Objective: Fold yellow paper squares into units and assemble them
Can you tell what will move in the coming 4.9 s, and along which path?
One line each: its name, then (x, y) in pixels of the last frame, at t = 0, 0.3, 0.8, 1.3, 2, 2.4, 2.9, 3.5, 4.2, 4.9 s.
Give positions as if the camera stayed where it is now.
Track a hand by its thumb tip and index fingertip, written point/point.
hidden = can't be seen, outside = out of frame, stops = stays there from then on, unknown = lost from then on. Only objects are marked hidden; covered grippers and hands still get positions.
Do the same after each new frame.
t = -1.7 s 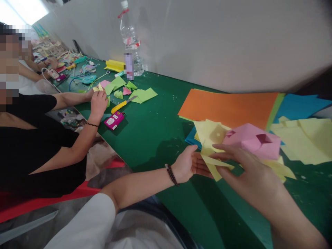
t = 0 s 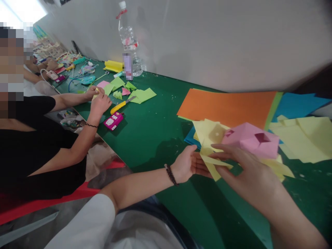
folded yellow paper unit: (213, 165) (213, 164) (216, 164) (217, 157) (212, 164) (213, 164) (210, 162) (207, 157) stops
left hand: (196, 145)/(215, 159) (196, 145)/(215, 159) (214, 158)/(221, 163) (219, 155)/(217, 159) (207, 162)/(212, 165) (206, 158)/(215, 158) (207, 162)/(213, 155) (203, 156)/(209, 153) (206, 157)/(210, 155) (202, 158)/(210, 156)
right hand: (219, 161)/(213, 148) (219, 161)/(212, 147) (222, 161)/(214, 146) (219, 154)/(217, 144) (212, 155)/(212, 152) (212, 160)/(209, 156) (215, 157)/(212, 152) (210, 157)/(216, 157) (213, 154)/(216, 158) (215, 153)/(214, 153)

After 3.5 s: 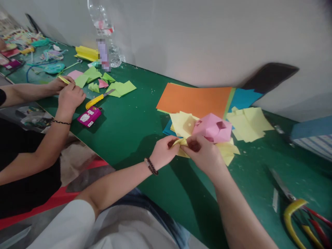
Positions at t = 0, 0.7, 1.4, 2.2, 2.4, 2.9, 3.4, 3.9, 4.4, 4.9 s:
folded yellow paper unit: (181, 146) (181, 147) (181, 147) (174, 146) (176, 143) (178, 153) (180, 149) (187, 138) (188, 143) (184, 136)
left hand: (178, 145)/(182, 142) (180, 145)/(183, 144) (177, 147)/(183, 144) (171, 145)/(178, 141) (173, 144)/(178, 141) (179, 139)/(180, 141) (179, 136)/(179, 137) (186, 141)/(181, 137) (181, 143)/(185, 144) (181, 143)/(183, 137)
right hand: (183, 145)/(188, 145) (186, 142)/(188, 145) (187, 141)/(186, 142) (182, 144)/(180, 146) (182, 143)/(182, 143) (182, 147)/(183, 150) (186, 145)/(189, 146) (196, 136)/(196, 136) (198, 144)/(196, 149) (196, 138)/(204, 129)

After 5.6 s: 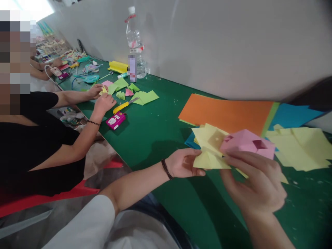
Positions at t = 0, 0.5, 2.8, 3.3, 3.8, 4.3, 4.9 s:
folded yellow paper unit: (210, 160) hidden (221, 155) (220, 155) (220, 155) (222, 155) (216, 148)
left hand: (201, 152)/(209, 154) (205, 153)/(216, 151) (214, 157)/(216, 150) (215, 157)/(215, 150) (214, 155)/(215, 150) (214, 155)/(215, 151) (215, 155)/(212, 148)

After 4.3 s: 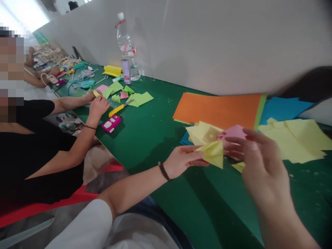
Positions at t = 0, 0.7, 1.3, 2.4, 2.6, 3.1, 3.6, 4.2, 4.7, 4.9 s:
folded yellow paper unit: (213, 153) (208, 146) (210, 149) (199, 157) (201, 157) (199, 157) (201, 156) (199, 156) (207, 157) (206, 157)
left hand: (205, 153)/(208, 149) (206, 153)/(205, 146) (205, 153)/(204, 147) (206, 153)/(199, 156) (198, 151)/(197, 154) (197, 147)/(193, 153) (199, 148)/(195, 154) (195, 146)/(189, 154) (209, 154)/(202, 157) (208, 157)/(200, 158)
right hand: (242, 141)/(241, 128) (209, 150)/(223, 136) (227, 147)/(234, 135) (207, 159)/(213, 140) (207, 158)/(208, 141) (208, 157)/(208, 140) (210, 154)/(211, 139) (208, 154)/(209, 141) (210, 149)/(211, 154) (210, 148)/(211, 147)

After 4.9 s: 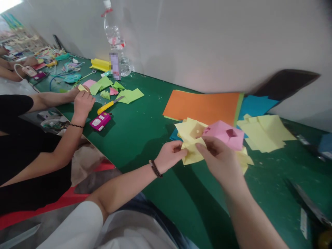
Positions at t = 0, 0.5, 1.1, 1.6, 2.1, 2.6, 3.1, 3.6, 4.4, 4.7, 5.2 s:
right hand: (196, 143)/(198, 141) (194, 148)/(194, 143) (197, 146)/(198, 145) (195, 150)/(195, 148) (196, 150)/(195, 148) (194, 152)/(194, 149) stops

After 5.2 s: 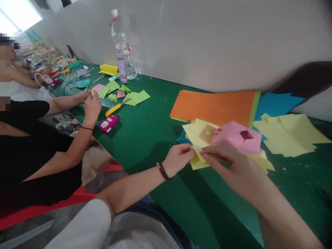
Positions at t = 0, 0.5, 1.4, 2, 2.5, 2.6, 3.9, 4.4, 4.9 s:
folded yellow paper unit: (199, 158) (199, 159) (199, 158) (200, 158) (201, 153) (199, 152) (206, 155) (209, 169) (210, 176)
left hand: (203, 150)/(196, 155) (202, 151)/(195, 156) (203, 151)/(194, 156) (200, 150)/(198, 155) (194, 151)/(198, 148) (196, 153)/(198, 149) (201, 162)/(193, 140) (206, 167)/(206, 142) (205, 170)/(214, 151)
right hand: (203, 153)/(202, 153) (203, 154)/(201, 154) (203, 155)/(200, 153) (202, 154)/(203, 148) (207, 153)/(206, 150) (208, 153)/(205, 152) (213, 165)/(209, 173) (216, 163)/(209, 158) (215, 169)/(205, 167)

